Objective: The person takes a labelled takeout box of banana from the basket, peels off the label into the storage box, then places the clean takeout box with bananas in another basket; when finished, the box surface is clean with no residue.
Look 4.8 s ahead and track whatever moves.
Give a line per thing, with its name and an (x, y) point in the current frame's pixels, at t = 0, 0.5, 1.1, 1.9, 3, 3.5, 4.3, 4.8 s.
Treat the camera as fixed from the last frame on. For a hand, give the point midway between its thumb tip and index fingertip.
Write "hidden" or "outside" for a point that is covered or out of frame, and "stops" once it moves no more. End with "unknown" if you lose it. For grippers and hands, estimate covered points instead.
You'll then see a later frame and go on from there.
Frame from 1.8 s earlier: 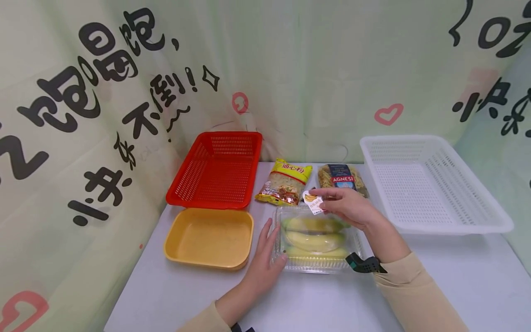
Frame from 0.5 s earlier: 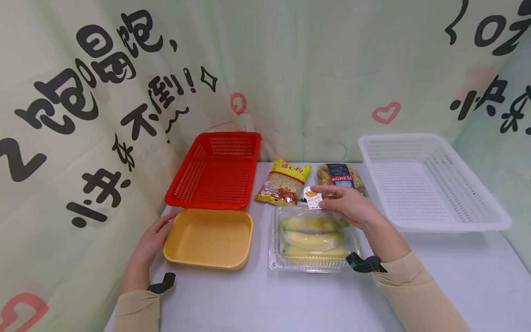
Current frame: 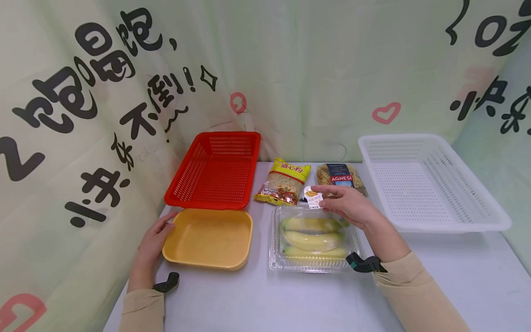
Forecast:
small white banana label sticker: (313, 197) (312, 197) (302, 197) (264, 201) (215, 217) (201, 229) (202, 236) (202, 239)
right hand: (321, 196) (321, 195) (310, 194) (272, 200) (223, 214) (208, 226) (211, 233) (212, 234)

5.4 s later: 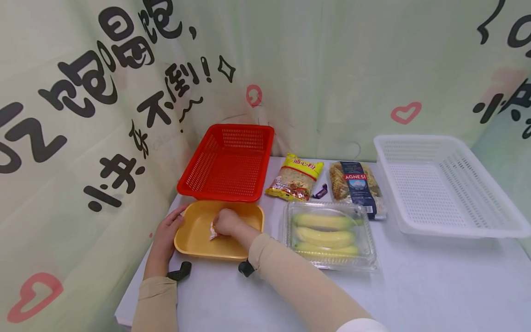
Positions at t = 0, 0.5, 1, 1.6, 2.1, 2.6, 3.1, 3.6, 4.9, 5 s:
left hand: (194, 209) (194, 210) (195, 209) (195, 210) (195, 209) (193, 208) (194, 208) (194, 208) (191, 202) (212, 204)
right hand: (225, 226) (227, 229) (231, 229) (232, 230) (228, 229) (267, 212) (340, 203) (377, 209) (374, 216) (373, 216)

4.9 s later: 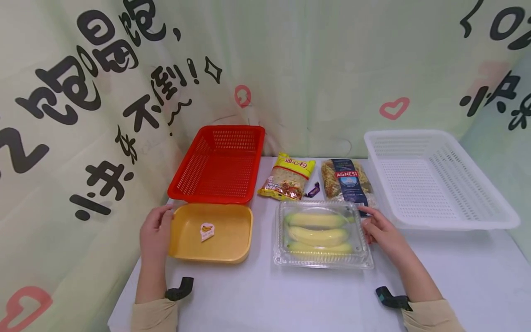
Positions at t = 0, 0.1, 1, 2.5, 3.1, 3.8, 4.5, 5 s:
clear takeout box of bananas: (320, 234) (320, 234) (320, 234) (322, 233) (322, 233) (321, 223) (315, 213) (309, 217)
left hand: (182, 206) (202, 207) (287, 220) (285, 218) (285, 217) (283, 206) (279, 186) (281, 180)
right hand: (366, 212) (365, 212) (366, 209) (363, 210) (362, 209) (364, 200) (358, 191) (352, 192)

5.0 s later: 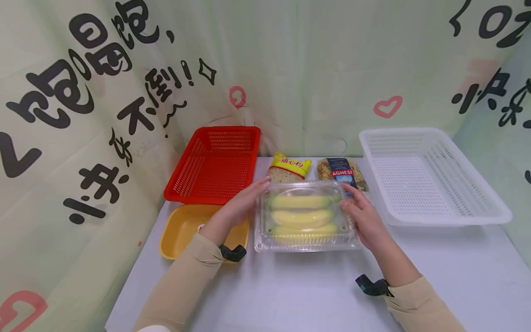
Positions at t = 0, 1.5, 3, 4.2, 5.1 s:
clear takeout box of bananas: (304, 216) (299, 206) (294, 203) (273, 173) (260, 163)
left hand: (277, 180) (270, 182) (276, 178) (250, 165) (238, 162)
right hand: (347, 191) (344, 196) (342, 186) (316, 173) (294, 160)

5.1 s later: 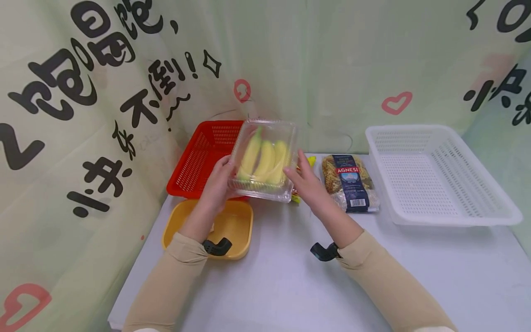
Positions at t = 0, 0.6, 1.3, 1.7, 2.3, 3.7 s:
clear takeout box of bananas: (265, 160) (250, 154) (230, 153) (226, 152) (223, 157) (220, 164)
left hand: (242, 158) (230, 153) (217, 152) (211, 152) (209, 157) (207, 165)
right hand: (299, 156) (283, 151) (260, 150) (251, 152) (240, 160) (239, 162)

